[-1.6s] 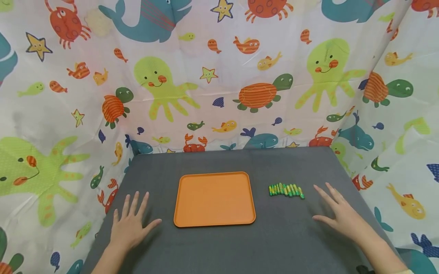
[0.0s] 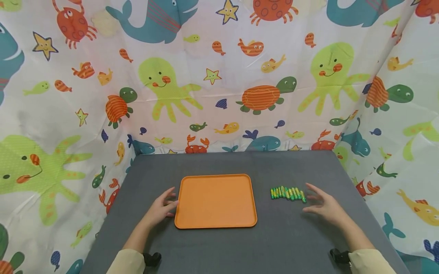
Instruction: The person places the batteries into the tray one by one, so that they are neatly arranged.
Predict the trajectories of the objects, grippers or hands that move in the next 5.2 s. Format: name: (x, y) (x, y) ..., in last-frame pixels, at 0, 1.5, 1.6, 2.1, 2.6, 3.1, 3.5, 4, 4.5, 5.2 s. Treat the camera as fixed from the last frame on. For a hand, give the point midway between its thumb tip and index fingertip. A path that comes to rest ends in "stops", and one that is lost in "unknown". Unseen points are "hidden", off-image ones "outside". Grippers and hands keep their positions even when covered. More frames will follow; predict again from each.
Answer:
green and yellow battery: (303, 196) (304, 197) (305, 197) (304, 190) (299, 183) (294, 180) (287, 179) (280, 178) (268, 177) (254, 177)
right hand: (305, 195) (301, 196) (302, 196) (302, 189) (296, 182) (292, 179) (286, 178) (278, 177) (267, 176) (253, 178)

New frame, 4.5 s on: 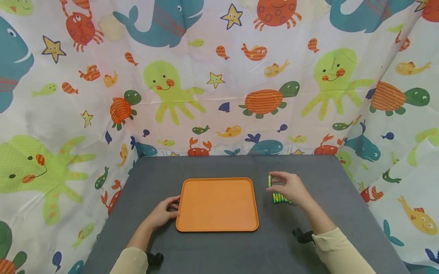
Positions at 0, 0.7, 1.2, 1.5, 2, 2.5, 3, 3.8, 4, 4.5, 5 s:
green and yellow battery: (270, 181) (256, 181) (248, 183) (245, 183) (235, 184) (225, 187) (216, 193) (206, 195) (206, 196) stops
right hand: (269, 180) (255, 182) (248, 182) (244, 183) (235, 184) (225, 188) (215, 193) (207, 194) stops

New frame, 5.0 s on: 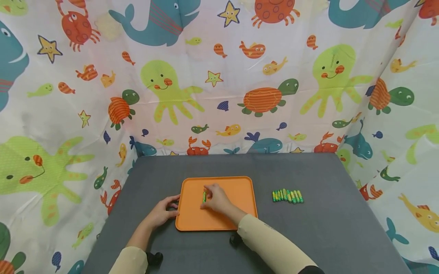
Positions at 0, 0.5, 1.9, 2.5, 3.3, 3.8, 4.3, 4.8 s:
right hand: (204, 194) (206, 188) (237, 179) (259, 180) (288, 186) (296, 194) (299, 198) (300, 197)

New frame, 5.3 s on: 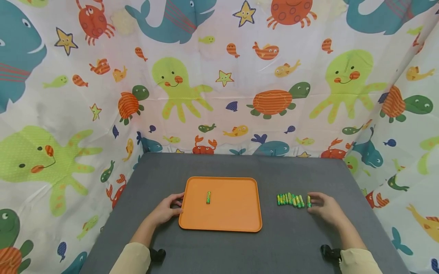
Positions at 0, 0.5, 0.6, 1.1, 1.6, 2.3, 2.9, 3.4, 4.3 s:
green and yellow battery: (309, 202) (306, 192) (304, 190) (290, 184) (277, 183) (260, 184) (248, 184) (241, 184) (227, 187)
right hand: (308, 201) (304, 191) (302, 189) (289, 183) (276, 182) (260, 183) (248, 184) (241, 184) (227, 187)

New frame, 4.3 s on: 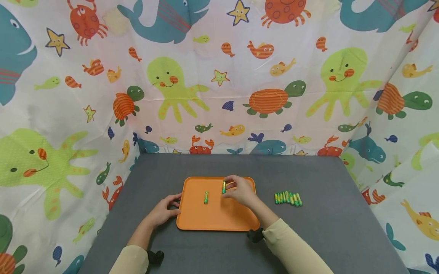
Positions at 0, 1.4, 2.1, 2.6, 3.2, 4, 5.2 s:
green and yellow battery: (224, 187) (211, 196) stops
right hand: (225, 187) (211, 195) (212, 194) (222, 190) (238, 187) (261, 184) (292, 188)

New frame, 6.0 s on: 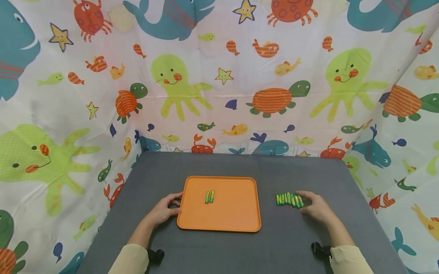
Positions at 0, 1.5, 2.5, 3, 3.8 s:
green and yellow battery: (301, 201) (295, 188) (263, 178) (247, 181) (227, 183)
right hand: (298, 201) (294, 186) (263, 177) (247, 180) (227, 183)

